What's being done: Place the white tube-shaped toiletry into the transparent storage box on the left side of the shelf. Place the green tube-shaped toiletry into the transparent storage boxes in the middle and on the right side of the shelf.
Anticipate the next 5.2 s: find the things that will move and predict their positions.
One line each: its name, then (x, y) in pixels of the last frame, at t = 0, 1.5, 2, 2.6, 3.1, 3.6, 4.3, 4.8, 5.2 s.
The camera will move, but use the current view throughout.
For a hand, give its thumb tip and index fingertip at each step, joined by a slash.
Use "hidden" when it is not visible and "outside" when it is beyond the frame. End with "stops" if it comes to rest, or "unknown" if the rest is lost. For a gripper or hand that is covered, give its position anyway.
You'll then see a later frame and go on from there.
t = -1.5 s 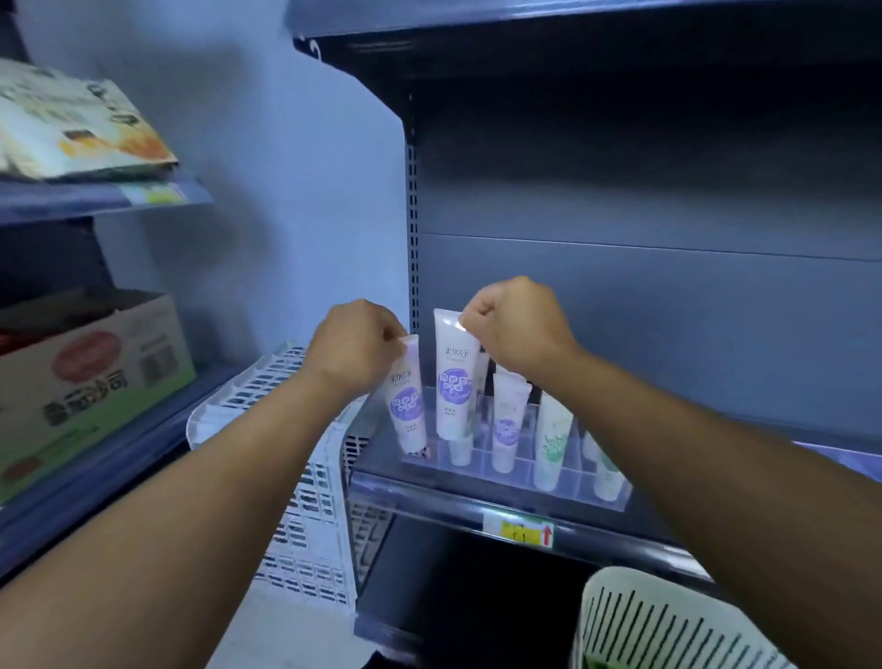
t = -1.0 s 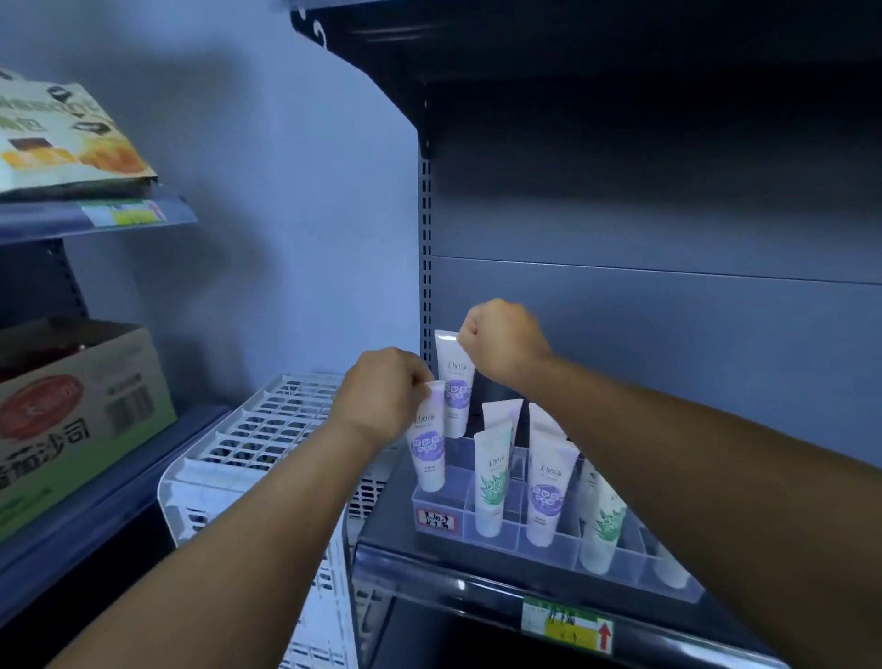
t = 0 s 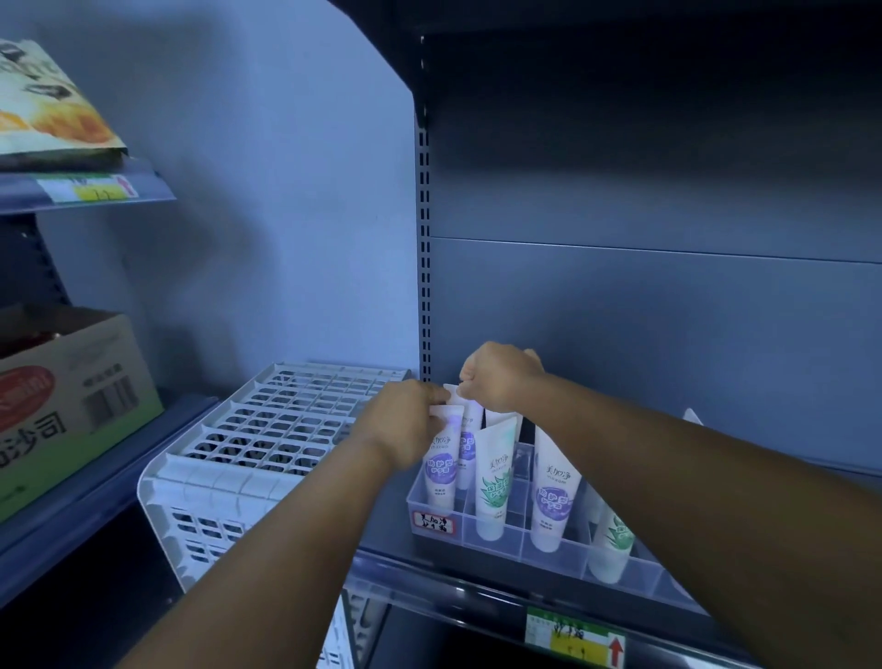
white tube with purple label: (469, 439) (493, 423) stops
green tube with black cap: hidden hidden hidden hidden outside outside outside outside (806, 488)
green tube with black cap: hidden hidden hidden hidden hidden outside outside outside (838, 489)
left hand: (434, 414)/(454, 400) outside outside outside outside outside outside outside (805, 434)/(812, 436)
right hand: (477, 383)/(487, 391) outside outside outside outside outside outside outside (843, 437)/(821, 448)

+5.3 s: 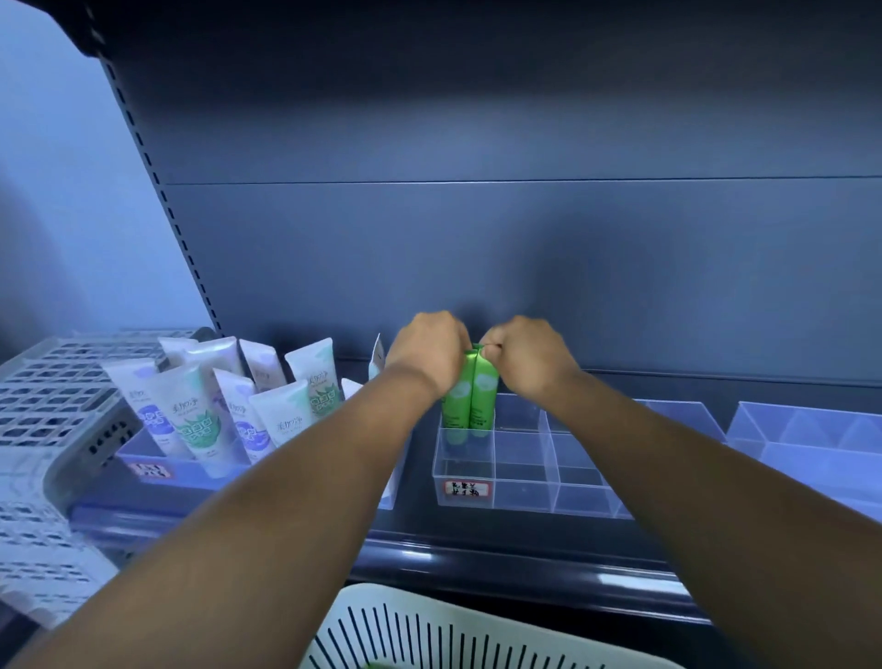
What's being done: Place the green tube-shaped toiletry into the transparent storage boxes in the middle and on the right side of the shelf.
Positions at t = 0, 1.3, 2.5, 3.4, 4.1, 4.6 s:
green tube with black cap: (458, 396) (436, 428) stops
green tube with black cap: (484, 392) (469, 415) stops
green tube with black cap: hidden hidden hidden outside (439, 617) (457, 427)
green tube with black cap: hidden hidden hidden outside (484, 623) (489, 412)
left hand: (448, 350)/(466, 351) outside outside outside (435, 530)/(446, 525) (454, 358)/(466, 357)
right hand: (492, 351)/(482, 361) outside outside outside (506, 521)/(491, 530) (504, 343)/(492, 353)

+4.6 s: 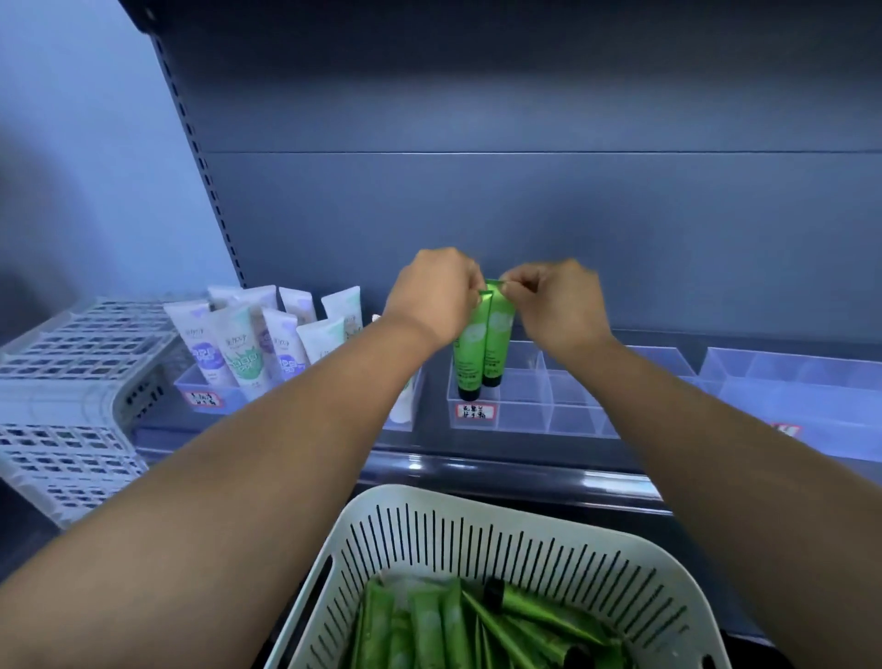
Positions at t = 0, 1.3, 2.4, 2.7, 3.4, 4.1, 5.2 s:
green tube with black cap: (471, 348) (463, 367) stops
green tube with black cap: (498, 335) (491, 360) stops
green tube with black cap: hidden hidden (434, 652) outside outside (567, 454) (516, 339)
green tube with black cap: hidden hidden hidden hidden outside (589, 400) (539, 334)
left hand: (470, 291)/(479, 293) (470, 480)/(455, 402) outside/(426, 586) outside/(430, 602) (437, 657)/(432, 651) (557, 387)/(559, 390) (514, 299)/(515, 290)
right hand: (510, 280)/(500, 290) (474, 478)/(494, 408) (440, 659)/(441, 599) outside/(435, 607) (466, 652)/(460, 651) (593, 360)/(578, 359) (548, 292)/(556, 303)

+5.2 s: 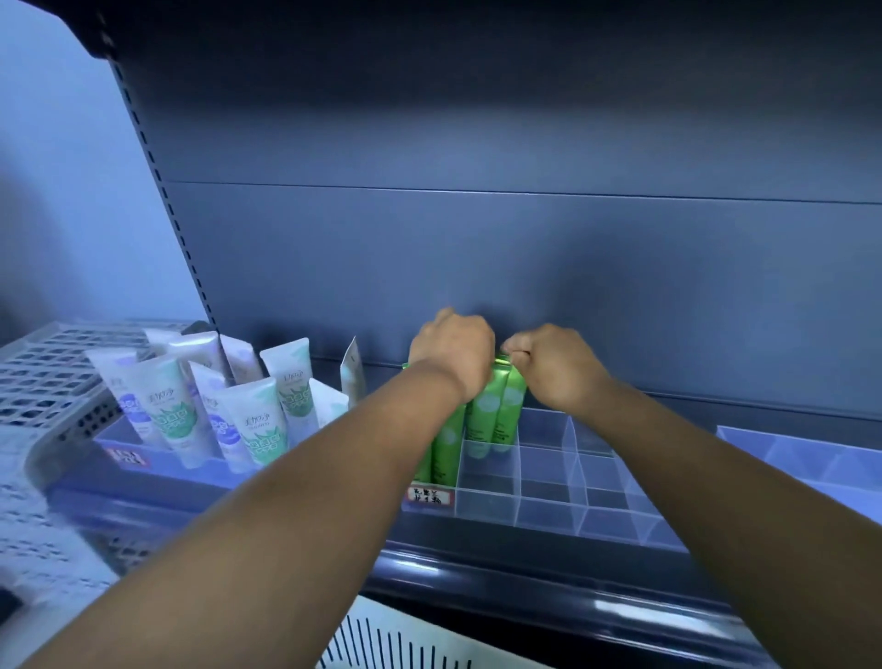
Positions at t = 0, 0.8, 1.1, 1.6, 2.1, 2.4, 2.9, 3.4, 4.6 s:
green tube with black cap: (484, 408) (461, 493) stops
green tube with black cap: (510, 406) (493, 479) stops
green tube with black cap: hidden hidden hidden hidden outside outside outside outside (498, 425)
green tube with black cap: hidden hidden hidden hidden hidden hidden hidden outside (532, 419)
left hand: (482, 362)/(486, 350) outside/(414, 639) outside outside outside outside outside outside (495, 376)/(504, 368)
right hand: (522, 356)/(529, 371) outside/(452, 632) outside outside outside outside outside outside (560, 362)/(541, 372)

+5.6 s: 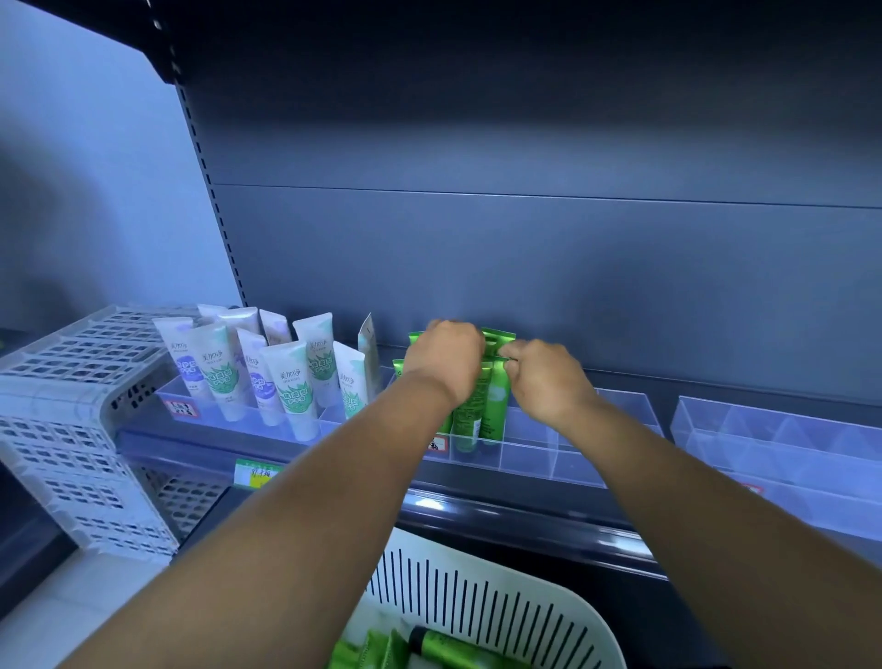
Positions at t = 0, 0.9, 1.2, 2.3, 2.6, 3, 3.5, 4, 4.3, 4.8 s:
green tube with black cap: hidden hidden hidden outside outside (462, 576) (553, 367) (538, 358) (527, 378) (521, 384)
green tube with black cap: hidden hidden hidden outside outside (520, 553) (582, 368) (558, 352) (549, 377) (548, 376)
left hand: (463, 359)/(469, 355) outside/(376, 559) outside/(369, 608) outside (412, 652)/(422, 642) (463, 507)/(466, 512) (545, 308)/(554, 309) (536, 322)/(543, 320) (519, 341)/(527, 345) (516, 370)/(509, 310)
right hand: (513, 363)/(507, 383) (399, 659)/(410, 564) outside/(390, 625) outside (442, 632)/(446, 650) (536, 488)/(536, 497) (608, 308)/(601, 315) (580, 309)/(576, 326) (563, 340)/(565, 357) (535, 368)/(546, 318)

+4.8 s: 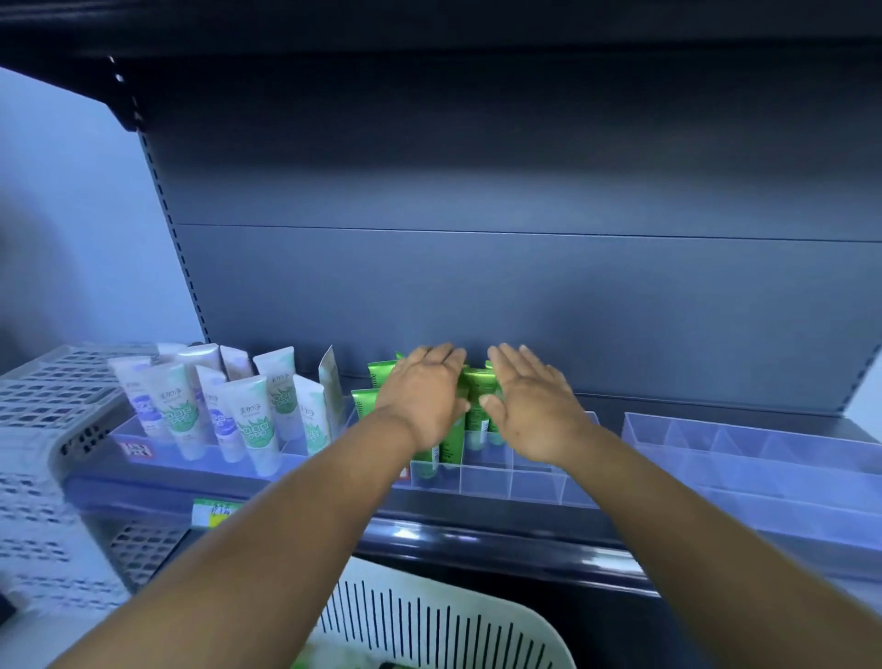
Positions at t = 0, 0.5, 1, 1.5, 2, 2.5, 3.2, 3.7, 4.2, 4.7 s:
green tube with black cap: hidden hidden hidden hidden outside outside outside (467, 466) (481, 424) (480, 440)
green tube with black cap: hidden hidden hidden outside outside outside outside (505, 464) (507, 422) (505, 441)
left hand: (467, 394)/(460, 338) (392, 567)/(381, 486) outside/(333, 610) outside/(351, 650) outside outside (343, 618)/(345, 616) (460, 414)/(467, 406) (474, 385)/(484, 384) (471, 396)/(477, 389)
right hand: (484, 391)/(494, 344) (405, 565)/(421, 490) outside/(373, 626) outside/(354, 656) outside outside (391, 617)/(389, 620) (521, 395)/(508, 397) (518, 371)/(511, 377) (503, 391)/(496, 384)

